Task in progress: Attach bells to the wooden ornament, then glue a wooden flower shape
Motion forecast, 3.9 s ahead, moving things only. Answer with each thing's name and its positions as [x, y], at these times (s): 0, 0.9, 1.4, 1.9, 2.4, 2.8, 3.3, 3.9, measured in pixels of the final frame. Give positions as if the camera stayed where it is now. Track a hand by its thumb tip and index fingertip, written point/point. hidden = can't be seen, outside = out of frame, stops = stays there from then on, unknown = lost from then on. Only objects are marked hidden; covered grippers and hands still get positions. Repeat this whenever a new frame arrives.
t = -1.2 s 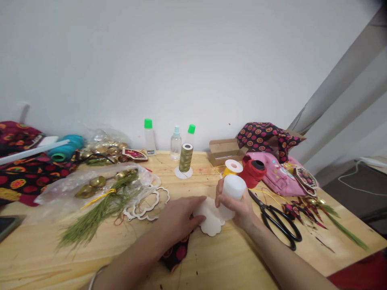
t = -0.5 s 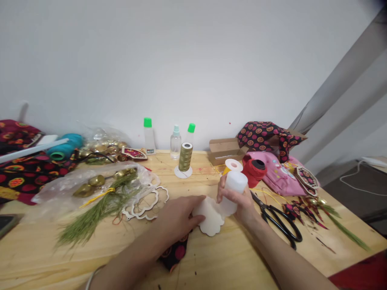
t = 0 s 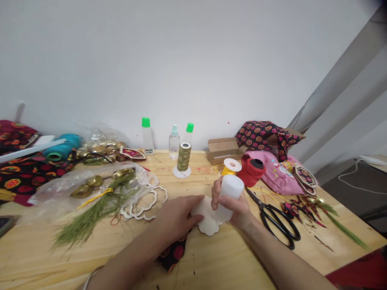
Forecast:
translucent white glue bottle: [229, 197] [232, 194] [236, 190] [233, 193] [229, 199] [242, 186] [246, 185] [238, 199]
flat wooden flower shape: [207, 216] [207, 216] [207, 218] [207, 218] [206, 219] [205, 220] [206, 223] [205, 223]
left hand: [203, 217]/[206, 204] [202, 216]/[206, 201] [201, 217]/[206, 201] [201, 217]/[207, 202] [200, 218]/[208, 204] [192, 209]/[203, 199] [196, 215]/[207, 198] [202, 222]/[205, 211]
right hand: [217, 204]/[217, 196] [221, 199]/[220, 191] [227, 188]/[227, 182] [222, 195]/[222, 188] [221, 201]/[219, 193] [240, 183]/[239, 176] [240, 182]/[239, 176] [230, 201]/[229, 192]

